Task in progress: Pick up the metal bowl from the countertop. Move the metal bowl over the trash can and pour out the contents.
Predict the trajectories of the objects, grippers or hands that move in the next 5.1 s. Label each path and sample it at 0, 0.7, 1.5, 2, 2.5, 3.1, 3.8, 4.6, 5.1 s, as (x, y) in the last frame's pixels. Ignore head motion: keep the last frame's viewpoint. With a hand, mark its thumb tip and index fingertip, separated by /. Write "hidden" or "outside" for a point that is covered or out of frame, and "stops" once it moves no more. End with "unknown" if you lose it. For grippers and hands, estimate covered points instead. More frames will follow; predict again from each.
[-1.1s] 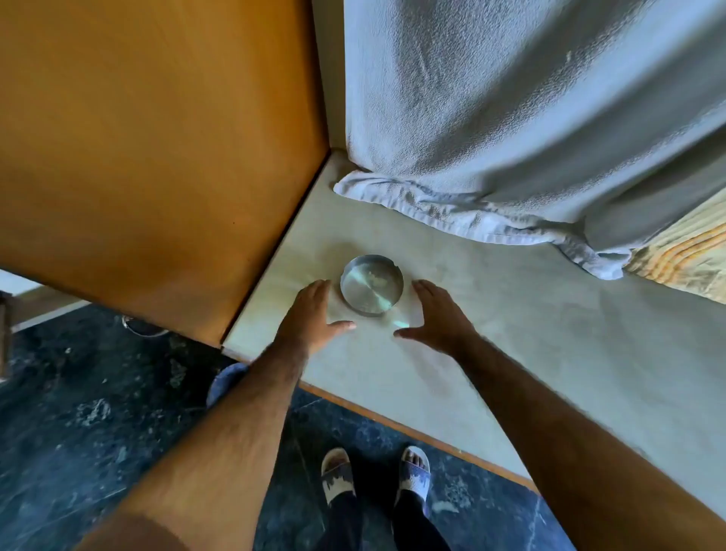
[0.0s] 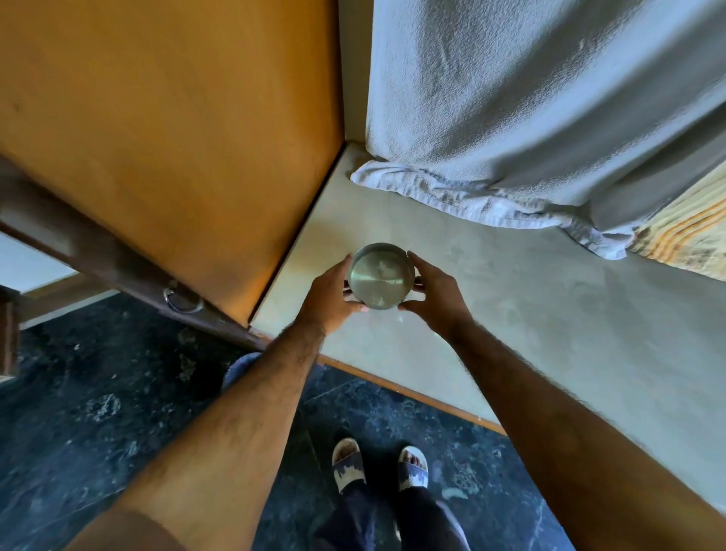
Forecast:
round metal bowl: (380, 276) (334, 347) (208, 400) (227, 390) (240, 376) (236, 363) (235, 364) (246, 384) (236, 393)
left hand: (368, 311)/(356, 258) (325, 387)/(297, 326) (201, 437)/(177, 387) (210, 407)/(202, 381) (235, 380)/(234, 379) (221, 366)/(222, 377) (218, 367)/(224, 377) (232, 387)/(234, 390) (225, 406)/(219, 387)
right hand: (400, 311)/(409, 254) (361, 377)/(360, 319) (235, 418)/(235, 375) (250, 396)/(247, 370) (249, 371)/(252, 372) (252, 360)/(256, 363) (251, 365)/(254, 365) (257, 384)/(260, 386) (254, 385)/(254, 386)

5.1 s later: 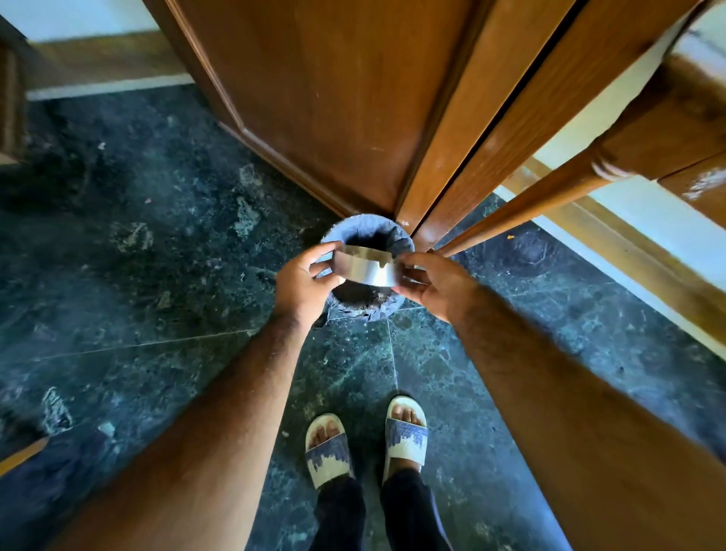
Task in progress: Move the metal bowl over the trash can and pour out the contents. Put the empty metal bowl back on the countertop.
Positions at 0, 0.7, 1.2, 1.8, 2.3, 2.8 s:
round metal bowl: (366, 266) (394, 239) outside hidden outside outside
left hand: (343, 282)/(337, 246) (334, 234)/(330, 219) (568, 132)/(522, 99) unknown
right hand: (401, 262)/(401, 264) (438, 259)/(439, 230) outside unknown

